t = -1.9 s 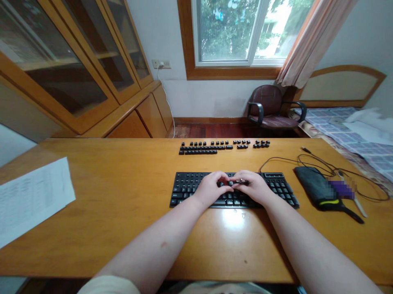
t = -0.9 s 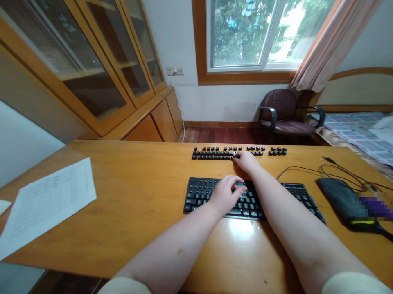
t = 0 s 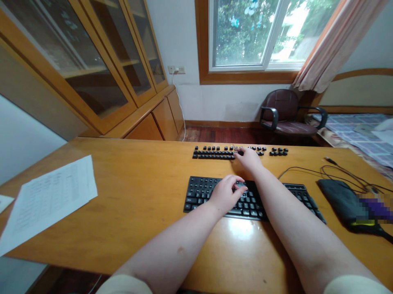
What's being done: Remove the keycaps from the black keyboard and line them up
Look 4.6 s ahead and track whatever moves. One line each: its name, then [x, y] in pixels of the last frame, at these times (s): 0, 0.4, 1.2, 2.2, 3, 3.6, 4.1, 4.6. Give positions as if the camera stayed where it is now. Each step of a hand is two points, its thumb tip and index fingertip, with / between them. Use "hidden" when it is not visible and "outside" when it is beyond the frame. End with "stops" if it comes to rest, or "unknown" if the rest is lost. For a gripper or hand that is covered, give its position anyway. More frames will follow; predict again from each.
black wire keycap puller: [239, 152] [263, 168] [255, 188] [266, 181] [267, 183] [262, 186] [270, 183] [275, 180]
left hand: [245, 188]/[244, 183] [246, 194]/[248, 190] [251, 199]/[249, 192] [255, 195]/[254, 187] [257, 198]/[256, 192] [260, 205]/[254, 197] [254, 195]/[254, 187] [253, 191]/[251, 184]
right hand: [235, 153]/[236, 152] [257, 170]/[254, 165] [252, 191]/[251, 191] [260, 183]/[257, 185] [260, 187]/[259, 190] [258, 190]/[256, 193] [260, 184]/[261, 184] [267, 181]/[266, 181]

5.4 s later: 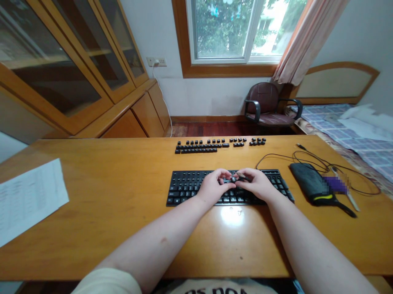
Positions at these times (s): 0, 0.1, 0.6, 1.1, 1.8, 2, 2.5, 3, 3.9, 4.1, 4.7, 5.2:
black keyboard: [230, 188] [230, 188] [230, 188] [230, 188] [230, 188] [230, 188] [230, 188] [230, 188] [221, 189] stops
black wire keycap puller: [242, 178] [245, 173] [228, 145] [225, 147] [225, 148] [225, 148] [225, 148] [241, 135] [237, 170] [234, 170] [231, 179] [238, 172]
black keycap: [233, 179] [235, 174] [223, 148] [219, 150] stops
right hand: [236, 183]/[235, 178] [238, 179]/[237, 174] [225, 150]/[226, 149] [222, 152]/[222, 152] [221, 152]/[221, 151] [221, 152]/[221, 150] [221, 152]/[221, 149] [240, 138]/[235, 135] [238, 172]/[233, 169] [234, 173]/[229, 170] [229, 184]/[225, 184] [235, 175]/[232, 177]

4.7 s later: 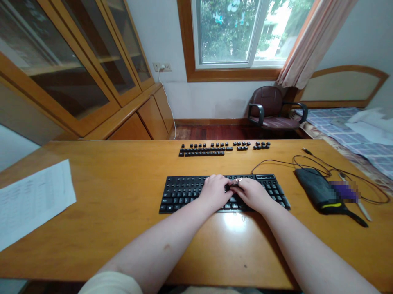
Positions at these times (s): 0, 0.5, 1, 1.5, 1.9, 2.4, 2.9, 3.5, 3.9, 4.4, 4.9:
black wire keycap puller: [235, 183] [242, 176] [246, 179] [244, 180] [246, 177] [249, 175] [251, 175] [253, 175] [234, 148] [232, 151] [232, 151]
black keycap: hidden hidden hidden hidden hidden hidden hidden [240, 173] [229, 152] stops
left hand: [233, 190]/[231, 186] [234, 190]/[234, 184] [233, 186]/[234, 181] [234, 187]/[235, 183] [233, 188]/[234, 176] [236, 188]/[238, 186] [236, 186]/[234, 181] [235, 185]/[233, 178] [231, 180]/[234, 180] stops
right hand: [233, 188]/[229, 188] [239, 179]/[236, 181] [240, 180]/[237, 179] [238, 182]/[233, 181] [239, 180]/[237, 182] [243, 176]/[242, 178] unknown

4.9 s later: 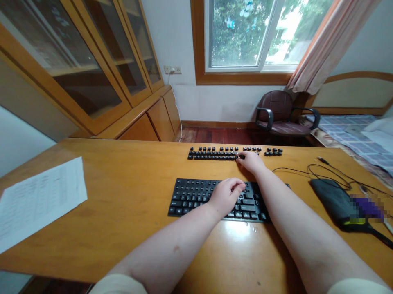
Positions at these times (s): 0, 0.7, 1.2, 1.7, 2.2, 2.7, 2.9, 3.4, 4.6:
black wire keycap puller: [242, 156] [260, 148] [254, 183] [253, 183] [252, 187] [252, 185] [254, 183] [265, 178] [280, 178]
wide black keycap: hidden hidden hidden hidden hidden hidden hidden [258, 185] [270, 187]
left hand: [244, 185]/[246, 188] [245, 190]/[246, 189] [251, 203]/[246, 187] [252, 203]/[247, 188] [252, 203]/[248, 189] [251, 199]/[246, 194] [251, 199]/[247, 193] [253, 199]/[249, 190] [248, 192]/[248, 186]
right hand: [237, 159]/[238, 157] [259, 152]/[255, 153] [253, 186]/[253, 186] [252, 186]/[251, 187] [252, 191]/[248, 192] [252, 187]/[249, 190] [254, 184]/[250, 187] [262, 179]/[260, 182] [270, 182]/[274, 180]

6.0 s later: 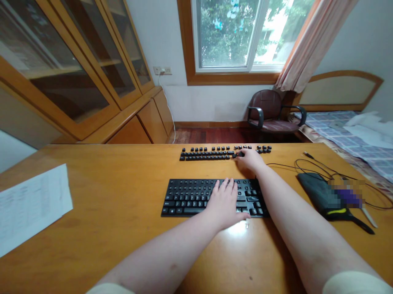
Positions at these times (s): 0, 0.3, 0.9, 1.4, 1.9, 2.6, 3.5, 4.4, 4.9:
black keyboard: [222, 198] [222, 198] [222, 198] [222, 198] [222, 198] [216, 200] stops
black wire keycap puller: [240, 154] [239, 155] [239, 155] [239, 155] [261, 144] [243, 182] [242, 184] [243, 184] [250, 179]
left hand: [252, 216]/[238, 184] [252, 216]/[239, 185] [253, 215]/[238, 184] [252, 215]/[239, 184] [248, 215]/[240, 188] [241, 199]/[236, 190] [240, 196]/[236, 193] [240, 193]/[236, 190] [238, 191]/[238, 185]
right hand: [237, 157]/[237, 155] [236, 158]/[236, 155] [236, 158]/[236, 157] [235, 158]/[236, 156] [257, 149]/[252, 146] [242, 186]/[240, 186] [240, 189]/[241, 191] [242, 188]/[239, 190] [246, 183]/[244, 183]

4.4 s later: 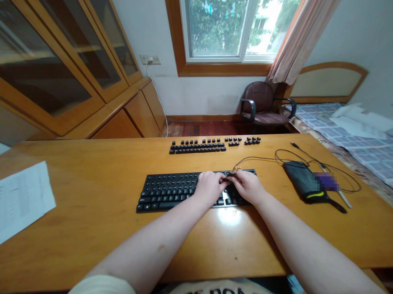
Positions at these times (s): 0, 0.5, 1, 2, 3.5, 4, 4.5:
black wire keycap puller: [232, 174] [237, 170] [237, 168] [236, 169] [254, 164] [240, 146] [238, 147]
black keycap: hidden hidden hidden hidden [240, 163] [233, 148] [232, 149]
left hand: [228, 184]/[225, 181] [227, 182]/[227, 175] [227, 184]/[230, 178] [228, 185]/[232, 181] [230, 186]/[227, 172] [230, 185]/[228, 175] [230, 185]/[228, 176]
right hand: [230, 178]/[228, 180] [234, 174]/[232, 174] [233, 172]/[234, 175] [231, 174]/[233, 177] [241, 166]/[242, 162] [234, 147]/[234, 145] [233, 149]/[233, 147]

